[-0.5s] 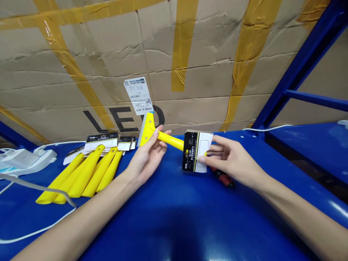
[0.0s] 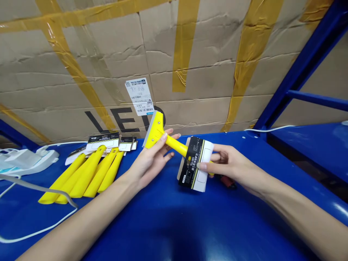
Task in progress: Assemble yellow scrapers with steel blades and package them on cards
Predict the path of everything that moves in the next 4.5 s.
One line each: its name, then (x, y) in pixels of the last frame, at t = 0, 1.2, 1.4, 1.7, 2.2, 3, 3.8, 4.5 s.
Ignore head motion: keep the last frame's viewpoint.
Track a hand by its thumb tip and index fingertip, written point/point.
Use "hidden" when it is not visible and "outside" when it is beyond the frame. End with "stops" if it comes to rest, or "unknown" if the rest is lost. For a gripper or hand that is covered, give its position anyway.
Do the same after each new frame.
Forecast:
yellow scraper with steel blade: (177, 146) (214, 177) (224, 181) (207, 167) (187, 161) (184, 158) stops
black and white packaging card: (196, 164) (194, 162) (199, 151) (217, 128) (207, 140) (201, 146) stops
left hand: (167, 134)/(172, 129) (180, 140)/(182, 144) (169, 132)/(182, 137) (173, 141)/(185, 144) (193, 158)/(194, 155) (193, 163)/(189, 155) (189, 163)/(193, 151) (184, 165)/(195, 154)
right hand: (195, 168)/(188, 154) (194, 167)/(192, 150) (201, 151)/(201, 148) (215, 135)/(212, 134) (207, 141)/(203, 136) (205, 143)/(207, 149) (208, 141)/(207, 144) (208, 141)/(208, 146)

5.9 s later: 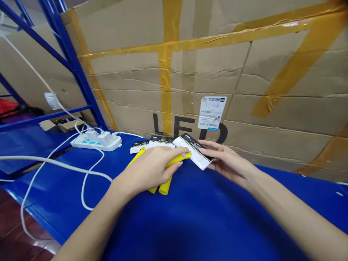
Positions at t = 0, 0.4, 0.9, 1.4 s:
yellow scraper with steel blade: (177, 159) (141, 149) (140, 154) (139, 160)
black and white packaging card: (193, 150) (155, 135) (152, 142) (152, 142)
left hand: (179, 163)/(190, 151) (149, 149)/(152, 141) (151, 150)/(150, 147) (185, 163)/(190, 157)
right hand: (199, 150)/(197, 142) (161, 131)/(163, 126) (159, 137)/(159, 137) (197, 147)/(195, 147)

